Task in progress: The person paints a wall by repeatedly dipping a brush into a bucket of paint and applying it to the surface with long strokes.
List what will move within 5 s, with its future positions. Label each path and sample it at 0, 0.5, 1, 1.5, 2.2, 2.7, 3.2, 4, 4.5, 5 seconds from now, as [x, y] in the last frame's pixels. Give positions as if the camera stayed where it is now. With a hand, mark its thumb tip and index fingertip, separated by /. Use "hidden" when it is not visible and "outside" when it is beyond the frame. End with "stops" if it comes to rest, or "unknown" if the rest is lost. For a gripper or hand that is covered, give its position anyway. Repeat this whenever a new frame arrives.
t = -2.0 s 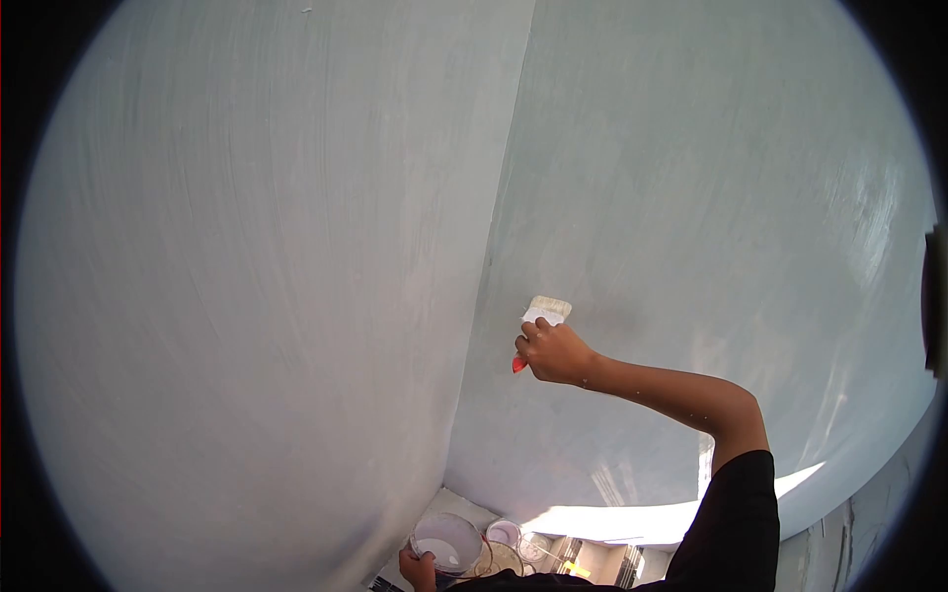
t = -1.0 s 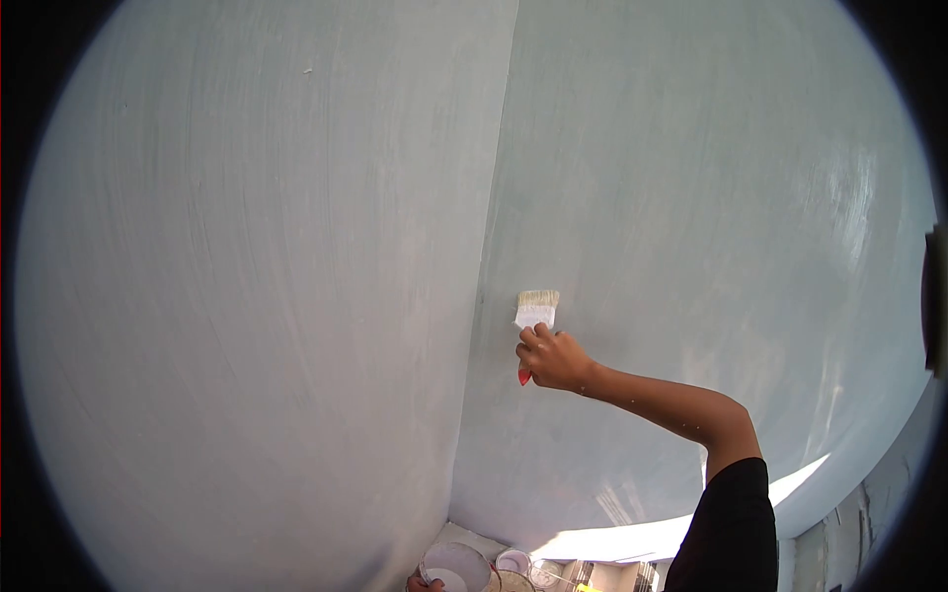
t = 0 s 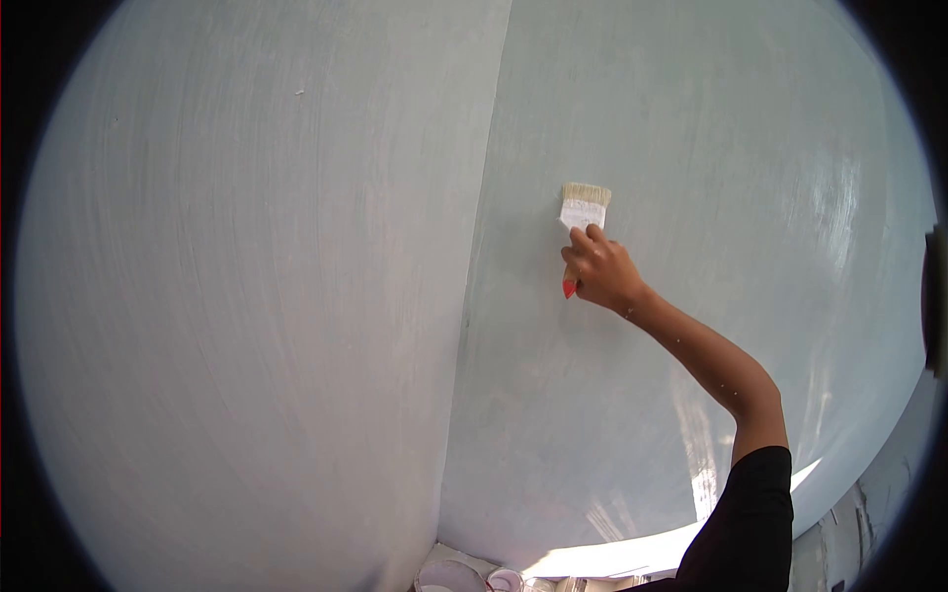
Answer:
wide paintbrush with red-tipped handle: [581, 226] [558, 286] [520, 372] [614, 173] [602, 236] [574, 295] [544, 475] outside outside [561, 432]
paint bucket with blue and red label: [450, 579] [445, 591] outside outside [463, 590] outside outside outside outside [466, 569]
left hand: outside/[413, 589] outside outside/[415, 591] outside outside outside outside outside outside [439, 590]/outside
right hand: [572, 295]/[571, 287] [566, 301]/[551, 286] [530, 379]/[522, 371] [610, 198]/[598, 178] [608, 235]/[607, 228] [568, 313]/[568, 308] [549, 469]/[541, 467] outside outside [581, 417]/[567, 408]

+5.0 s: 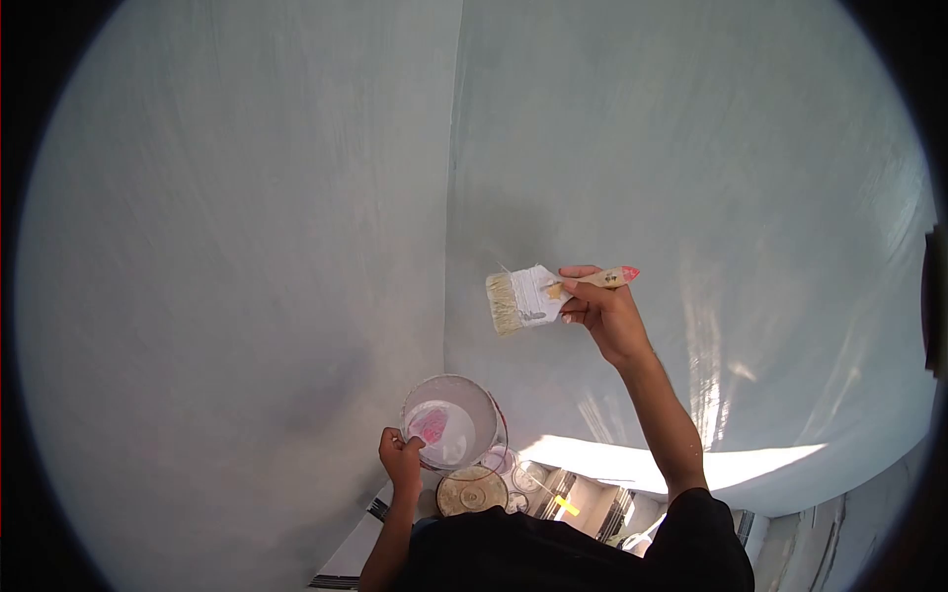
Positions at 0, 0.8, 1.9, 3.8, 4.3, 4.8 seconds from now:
wide paintbrush with red-tipped handle: [548, 292] [614, 1] [583, 121] hidden [571, 231] [548, 199]
paint bucket with blue and red label: [450, 423] [439, 460] [435, 462] hidden [424, 464] [421, 468]
left hand: [421, 441]/[403, 442] [417, 472]/[401, 473] [410, 471]/[395, 467] unknown
right hand: [569, 280]/[559, 270] [613, 49]/[610, 45] [600, 123]/[588, 121] unknown

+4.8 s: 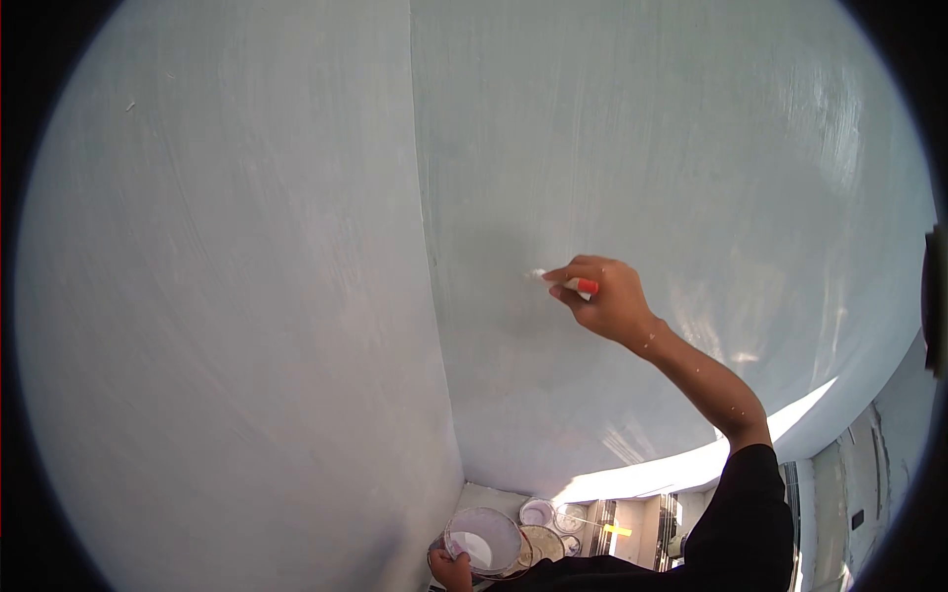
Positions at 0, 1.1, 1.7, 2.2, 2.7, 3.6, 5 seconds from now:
wide paintbrush with red-tipped handle: [555, 280] [624, 105] [602, 284] [633, 64] [610, 181] hidden [556, 516]
paint bucket with blue and red label: [481, 542] [489, 536] [488, 530] [492, 526] [488, 524] [487, 526] [506, 527]
left hand: [464, 553]/[442, 541] [468, 546]/[450, 546] [467, 539]/[454, 532] [471, 534]/[458, 525] [466, 532]/[451, 524] [467, 536]/[447, 537] [480, 543]/[470, 548]
right hand: [562, 290]/[554, 281] [622, 125]/[615, 110] [601, 317]/[588, 299] [633, 77]/[625, 64] [606, 221]/[595, 201] outside [575, 511]/[561, 508]

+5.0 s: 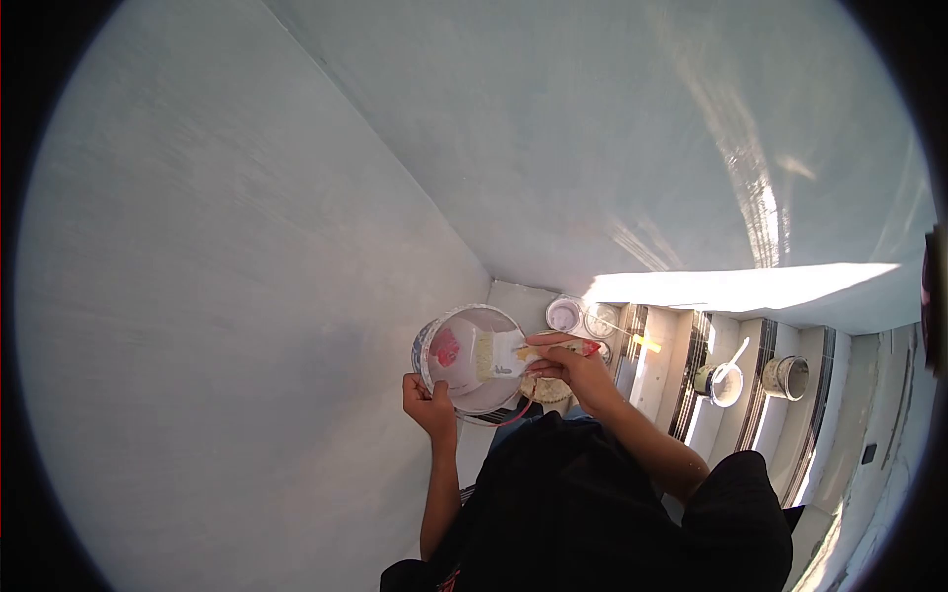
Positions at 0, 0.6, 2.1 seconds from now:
wide paintbrush with red-tipped handle: [521, 352] [501, 343] [472, 264]
paint bucket with blue and red label: [471, 360] [499, 361] [467, 280]
left hand: [442, 381]/[428, 389] [489, 397]/[481, 407] [421, 289]/[401, 303]
right hand: [545, 348]/[530, 341] [496, 339]/[494, 329] [478, 266]/[471, 259]

